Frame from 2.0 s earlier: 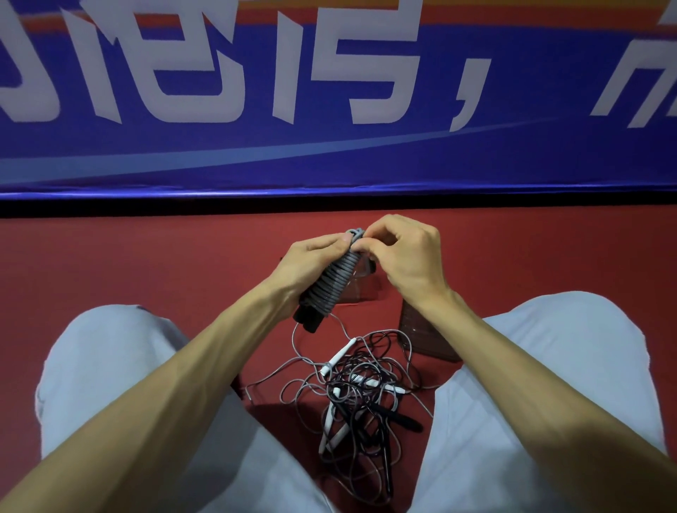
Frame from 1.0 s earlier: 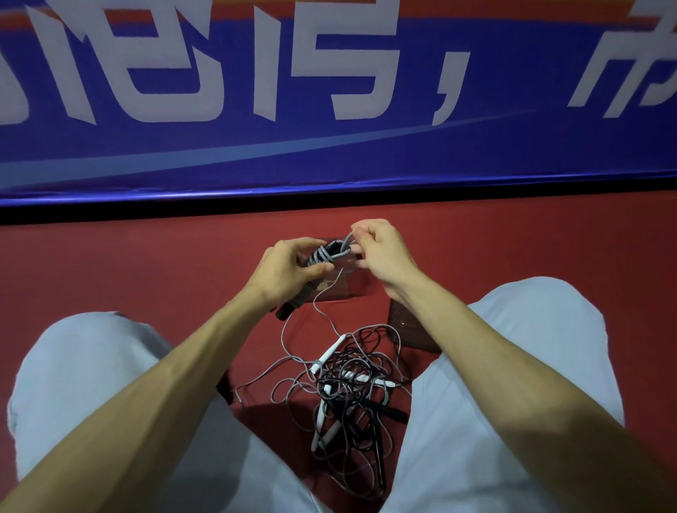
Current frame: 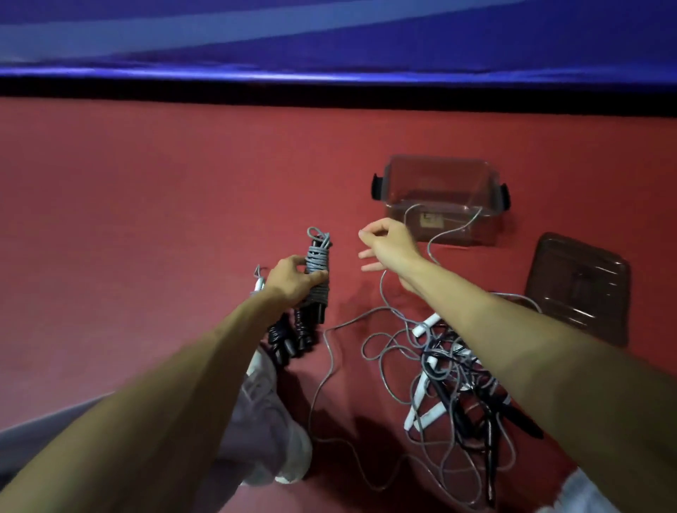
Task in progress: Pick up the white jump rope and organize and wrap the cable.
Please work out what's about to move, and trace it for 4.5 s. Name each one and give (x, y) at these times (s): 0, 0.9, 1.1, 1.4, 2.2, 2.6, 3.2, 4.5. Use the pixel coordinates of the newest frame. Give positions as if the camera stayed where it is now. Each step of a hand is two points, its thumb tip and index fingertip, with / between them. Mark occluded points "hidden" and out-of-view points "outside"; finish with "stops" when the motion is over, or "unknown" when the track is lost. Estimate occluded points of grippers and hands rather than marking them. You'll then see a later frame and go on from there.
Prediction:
gray jump rope with black handles: (316, 273) (282, 312) (282, 312) (282, 312) hidden hidden hidden hidden
white-handled jump rope with gray cord: (427, 325) (427, 325) (427, 325) (433, 321) (500, 259) (642, 222) (646, 157) (664, 253)
left hand: (327, 274)/(317, 267) (351, 310)/(350, 296) (399, 302)/(402, 297) (426, 297)/(434, 297) (495, 235)/(488, 215) (652, 206)/(659, 205) outside outside
right hand: (362, 233)/(363, 235) (407, 288)/(402, 287) (460, 288)/(451, 291) (460, 296)/(466, 297) (538, 226)/(537, 222) outside outside outside

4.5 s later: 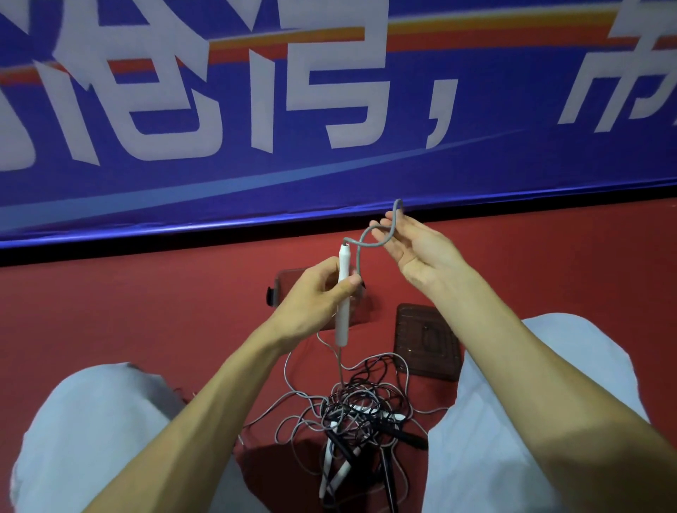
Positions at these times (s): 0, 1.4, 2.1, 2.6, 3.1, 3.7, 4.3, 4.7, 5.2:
white-handled jump rope with gray cord: (344, 294) (333, 297) (312, 252) (306, 283) (330, 302) (311, 261) (307, 289) (324, 295) (312, 275)
black jump rope: (363, 407) (363, 407) (363, 407) (336, 394) (346, 375) (335, 380) (346, 395) (354, 380) (352, 365)
left hand: (356, 275)/(359, 284) (354, 283)/(352, 296) (301, 221)/(309, 221) (312, 255)/(319, 256) (347, 285)/(344, 293) (305, 229)/(314, 240) (320, 266)/(325, 268) (342, 281)/(339, 289) (311, 243)/(315, 250)
right hand: (391, 213)/(385, 216) (387, 214)/(379, 204) (359, 280)/(337, 266) (358, 255)/(349, 251) (381, 223)/(377, 218) (356, 295)/(331, 282) (348, 257)/(349, 255) (367, 224)/(368, 225) (342, 270)/(336, 277)

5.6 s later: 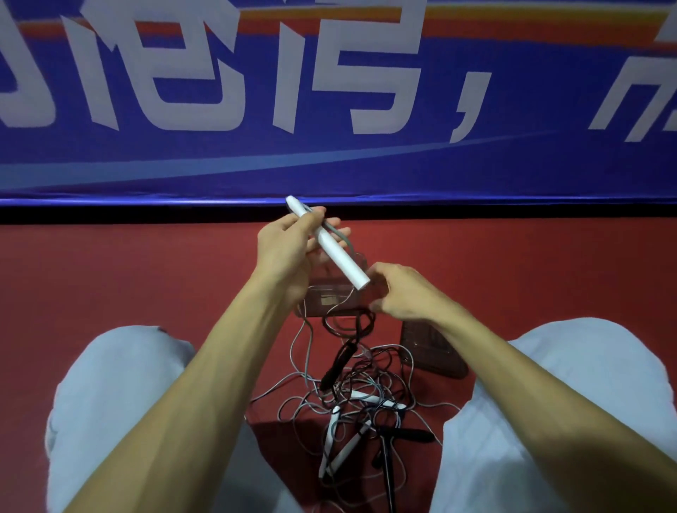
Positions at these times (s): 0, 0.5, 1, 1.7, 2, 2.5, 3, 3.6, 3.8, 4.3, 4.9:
white-handled jump rope with gray cord: (329, 243) (329, 231) (354, 275) (351, 292) (353, 289) (343, 279) (331, 241) (325, 247) (339, 260) (356, 282) (336, 272)
black jump rope: (341, 362) (352, 361) (368, 336) (367, 331) (367, 323) (352, 337) (367, 361) (366, 341) (360, 339) (369, 335) (350, 333)
left hand: (324, 213)/(327, 216) (319, 206)/(323, 200) (357, 287)/(353, 293) (377, 276)/(372, 279) (378, 270)/(374, 277) (358, 256)/(348, 264) (330, 206)/(333, 215) (313, 205)/(329, 213) (340, 219)/(354, 230) (381, 261)/(377, 257) (349, 244)/(349, 253)
right hand: (365, 303)/(359, 279) (357, 292)/(357, 292) (385, 249)/(385, 247) (395, 236)/(387, 232) (385, 234)/(378, 230) (375, 294)/(376, 294) (393, 314)/(394, 310) (384, 247)/(383, 241) (401, 229)/(400, 226) (401, 222)/(397, 222) (390, 282)/(387, 284)

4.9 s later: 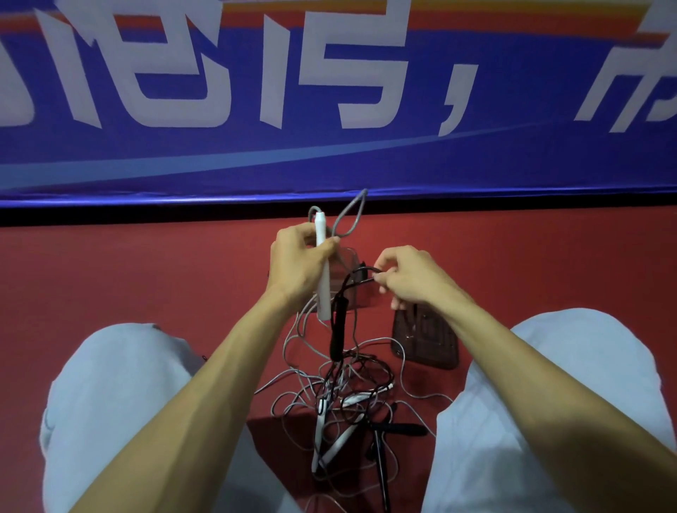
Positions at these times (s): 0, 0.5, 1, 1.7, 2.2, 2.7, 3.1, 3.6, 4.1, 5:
white-handled jump rope with gray cord: (323, 268) (305, 230) (315, 254) (343, 293) (337, 278) (309, 236) (312, 219) (310, 222) (321, 284) (337, 274)
black jump rope: (338, 328) (368, 352) (369, 343) (372, 342) (348, 342) (372, 357) (330, 367) (339, 353) (354, 352) (348, 339)
left hand: (335, 239)/(336, 248) (298, 194)/(301, 195) (312, 211)/(327, 224) (372, 262)/(361, 281) (346, 242)/(353, 256) (297, 191)/(305, 197) (286, 183)/(297, 184) (281, 188)/(298, 187) (349, 250)/(344, 267) (345, 238)/(347, 244)
right hand: (378, 276)/(374, 278) (396, 312)/(384, 302) (364, 264)/(360, 260) (391, 208)/(386, 211) (353, 278)/(363, 296) (380, 302)/(381, 306) (357, 315)/(344, 295) (341, 297)/(339, 297) (374, 238)/(368, 240) (360, 295)/(363, 294)

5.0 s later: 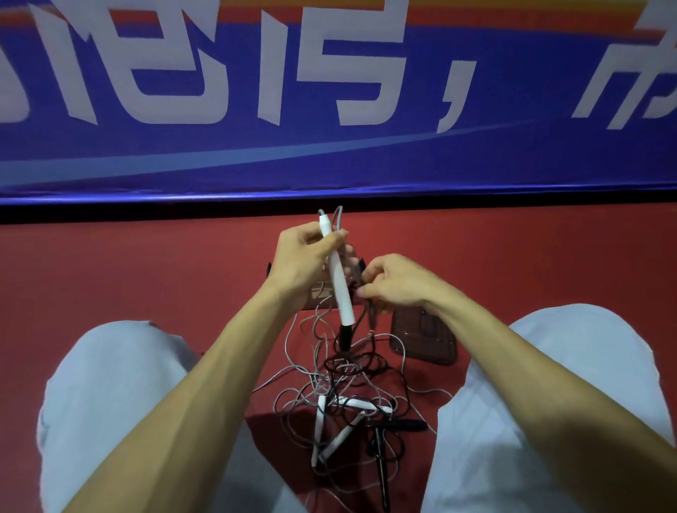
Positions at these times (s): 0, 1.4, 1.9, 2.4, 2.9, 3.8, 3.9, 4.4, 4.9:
white-handled jump rope with gray cord: (336, 270) (318, 252) (340, 291) (340, 285) (317, 226) (306, 273) (323, 282) (328, 282) (328, 273)
black jump rope: (347, 334) (350, 314) (347, 330) (353, 322) (374, 359) (361, 324) (355, 322) (355, 322) (332, 322)
left hand: (344, 234)/(346, 240) (304, 206)/(319, 215) (366, 264)/(357, 276) (355, 252)/(354, 268) (301, 187)/(307, 197) (323, 232)/(322, 250) (349, 251)/(345, 265) (348, 256)/(347, 265) (344, 241)/(345, 250)
right hand: (359, 291)/(361, 290) (376, 243)/(372, 235) (383, 221)/(379, 216) (357, 285)/(366, 291) (397, 312)/(383, 313) (368, 252)/(369, 254) (367, 246)/(369, 249) (357, 268)/(362, 263) (374, 277)/(379, 284)

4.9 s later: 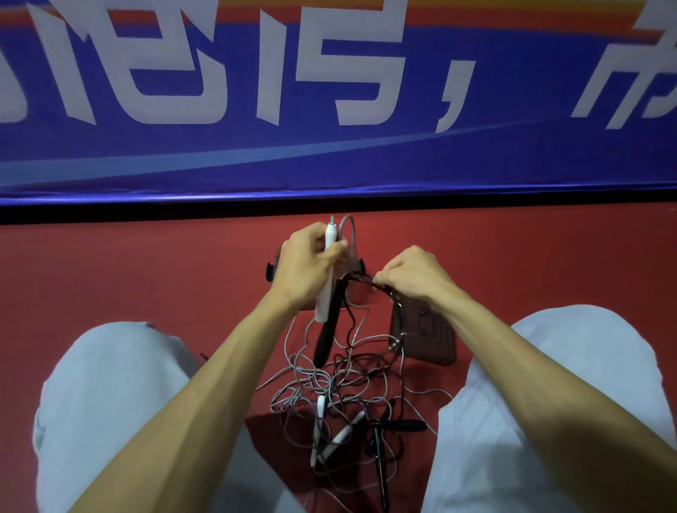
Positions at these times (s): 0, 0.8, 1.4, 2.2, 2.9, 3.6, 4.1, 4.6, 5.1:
white-handled jump rope with gray cord: (327, 273) (329, 249) (309, 264) (348, 269) (359, 263) (370, 238) (283, 194) (268, 195) (367, 261)
black jump rope: (331, 323) (373, 326) (372, 382) stops
left hand: (343, 242)/(344, 250) (320, 207)/(323, 215) (315, 215)/(323, 229) (361, 272)/(348, 278) (365, 268)/(366, 268) (374, 251)/(353, 273) (308, 197)/(315, 214) (282, 197)/(282, 223) (361, 249)/(329, 287)
right hand: (373, 277)/(378, 285) (378, 279)/(364, 280) (360, 264)/(356, 259) (371, 239)/(363, 241) (373, 224)/(396, 247) (409, 182)/(417, 220) (346, 271)/(351, 282) (347, 280)/(349, 287) (382, 231)/(378, 236)

